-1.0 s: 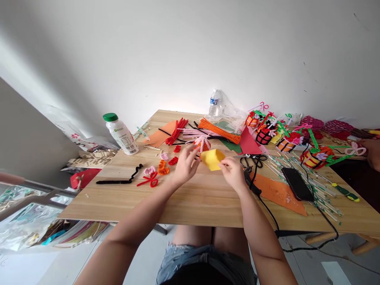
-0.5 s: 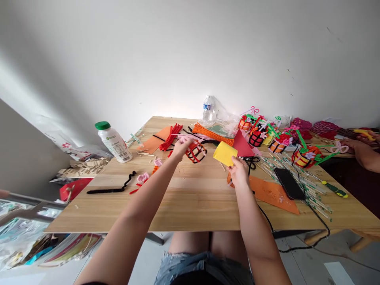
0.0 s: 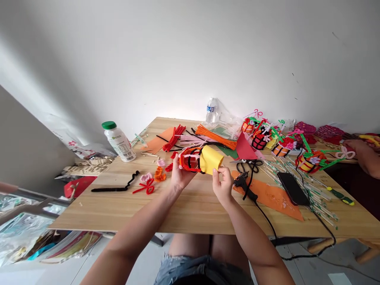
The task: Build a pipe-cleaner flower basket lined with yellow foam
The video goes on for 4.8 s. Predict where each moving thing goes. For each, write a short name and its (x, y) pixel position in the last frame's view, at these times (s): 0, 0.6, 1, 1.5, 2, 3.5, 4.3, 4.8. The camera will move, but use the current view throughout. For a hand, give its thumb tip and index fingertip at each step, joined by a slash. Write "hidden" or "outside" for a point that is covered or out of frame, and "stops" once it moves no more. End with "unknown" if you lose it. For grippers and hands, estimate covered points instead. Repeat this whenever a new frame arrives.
yellow foam sheet: (211, 159) (208, 168) (207, 174) (203, 177) (203, 179) (216, 162) (206, 172) (205, 169)
pipe-cleaner basket with pink and orange top: (192, 159) (190, 161) (190, 165) (187, 165) (187, 165) (191, 169) stops
left hand: (180, 153)/(191, 151) (176, 151)/(187, 151) (179, 151)/(190, 152) (173, 151)/(188, 151) (174, 151)/(187, 151) (191, 159)/(189, 153) (203, 172)/(205, 170) (202, 172)/(204, 167)
right hand: (215, 170)/(216, 173) (209, 180)/(209, 185) (206, 189)/(208, 199) (200, 193)/(196, 193) (198, 193)/(199, 199) (217, 172)/(220, 160) (213, 170)/(213, 174) (212, 172)/(211, 176)

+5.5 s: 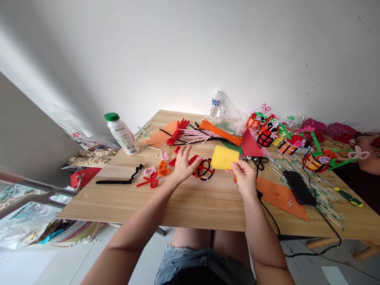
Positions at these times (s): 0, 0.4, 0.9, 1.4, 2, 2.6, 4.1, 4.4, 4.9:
yellow foam sheet: (224, 158) (214, 163) (215, 170) (216, 168) (212, 171) (210, 171) (210, 170) (214, 168) (216, 169)
pipe-cleaner basket with pink and orange top: (202, 168) (199, 168) (201, 168) (203, 169) (206, 171) (207, 170) (208, 169) (211, 168) (215, 160)
left hand: (201, 157)/(195, 149) (195, 155)/(196, 160) (195, 155)/(196, 161) (199, 156)/(198, 164) (200, 157)/(198, 167) (201, 157)/(200, 161) (201, 156)/(201, 162) (202, 156)/(203, 156) (203, 161)/(212, 164)
right hand: (231, 162)/(229, 162) (221, 171)/(220, 174) (225, 178)/(222, 184) (226, 175)/(220, 179) (222, 178)/(220, 186) (219, 180)/(215, 186) (207, 178)/(209, 163) (216, 170)/(215, 161) (225, 163)/(221, 159)

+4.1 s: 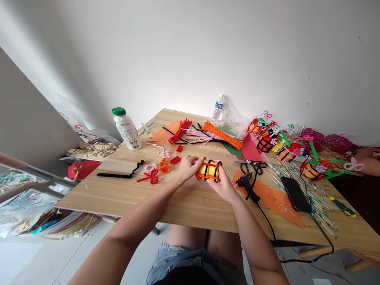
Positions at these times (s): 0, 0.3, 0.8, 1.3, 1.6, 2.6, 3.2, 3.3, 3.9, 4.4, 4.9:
yellow foam sheet: (210, 171) (214, 169) (216, 170) (216, 168) (215, 170) (217, 165) (216, 165) (218, 167) (217, 168) (217, 169) (217, 172)
pipe-cleaner basket with pink and orange top: (208, 170) (212, 169) (216, 161) (219, 161) (218, 162) (222, 160) (222, 162) (223, 163) (221, 169) (220, 170) (220, 173)
left hand: (202, 157)/(201, 162) (204, 157)/(204, 156) (204, 161)/(212, 165) (204, 162)/(209, 162) (205, 164)/(208, 163) (210, 169)/(209, 161) (207, 167)/(207, 161) (207, 167)/(207, 160) (207, 165)/(206, 160) (210, 166)/(209, 167) (210, 172)/(212, 167)
right hand: (207, 179)/(210, 164) (216, 171)/(215, 163) (225, 165)/(221, 161) (224, 166)/(220, 160) (222, 166)/(219, 161) (225, 165)/(219, 162) (226, 169)/(228, 159) (233, 167)/(235, 157) (239, 160)/(237, 161) (237, 160)/(235, 163) (237, 161)/(234, 162)

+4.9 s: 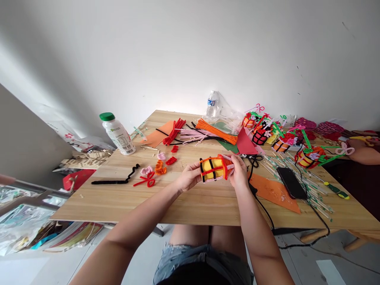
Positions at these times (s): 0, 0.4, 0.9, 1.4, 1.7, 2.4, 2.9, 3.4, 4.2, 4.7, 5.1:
left hand: (205, 169)/(208, 163) (202, 165)/(207, 164) (203, 166)/(211, 165) (202, 173)/(207, 170) (208, 173)/(209, 178) (208, 179)/(208, 181) (208, 175)/(206, 179) (206, 171)/(208, 176) (204, 173)/(207, 183) (201, 173)/(203, 156) (202, 177)/(202, 152)

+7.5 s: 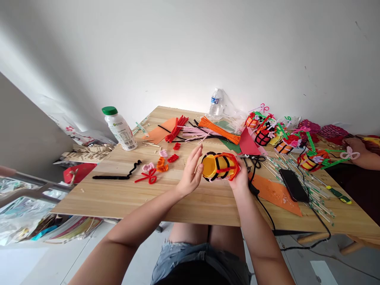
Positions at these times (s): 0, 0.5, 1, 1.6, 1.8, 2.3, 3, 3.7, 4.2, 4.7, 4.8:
left hand: (203, 166)/(206, 150) (205, 171)/(207, 158) (208, 172)/(212, 163) (205, 171)/(211, 176) (205, 170)/(213, 171) (210, 174)/(214, 175) (207, 174)/(214, 171) (210, 179)/(218, 167) (207, 181)/(213, 165) stops

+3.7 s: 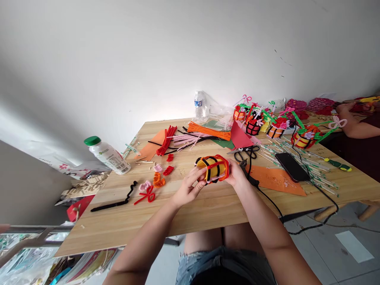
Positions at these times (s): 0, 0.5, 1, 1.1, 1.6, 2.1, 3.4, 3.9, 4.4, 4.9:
yellow foam sheet: (211, 169) (210, 169) (211, 169) (211, 168) (212, 167) (212, 168) (212, 169) (207, 168) (202, 170) (203, 171)
pipe-cleaner basket with pink and orange top: (214, 169) (213, 169) (213, 169) (214, 168) (215, 167) (215, 167) (215, 168) (211, 166) (205, 164) (206, 164)
left hand: (204, 183)/(209, 169) (203, 185)/(205, 168) (204, 185)/(206, 168) (203, 184)/(206, 170) (205, 172)/(210, 177) (199, 172)/(208, 170) (207, 177)/(208, 178) (197, 166)/(205, 168) (192, 162)/(201, 158) (194, 165)/(201, 160)
right hand: (222, 155)/(222, 159) (221, 157)/(222, 159) (222, 158)/(224, 159) (222, 158)/(225, 160) (229, 153)/(228, 155) (228, 153)/(228, 156) (227, 156)/(228, 157) (230, 151)/(225, 152) (212, 168)/(217, 148) (211, 171)/(215, 160)

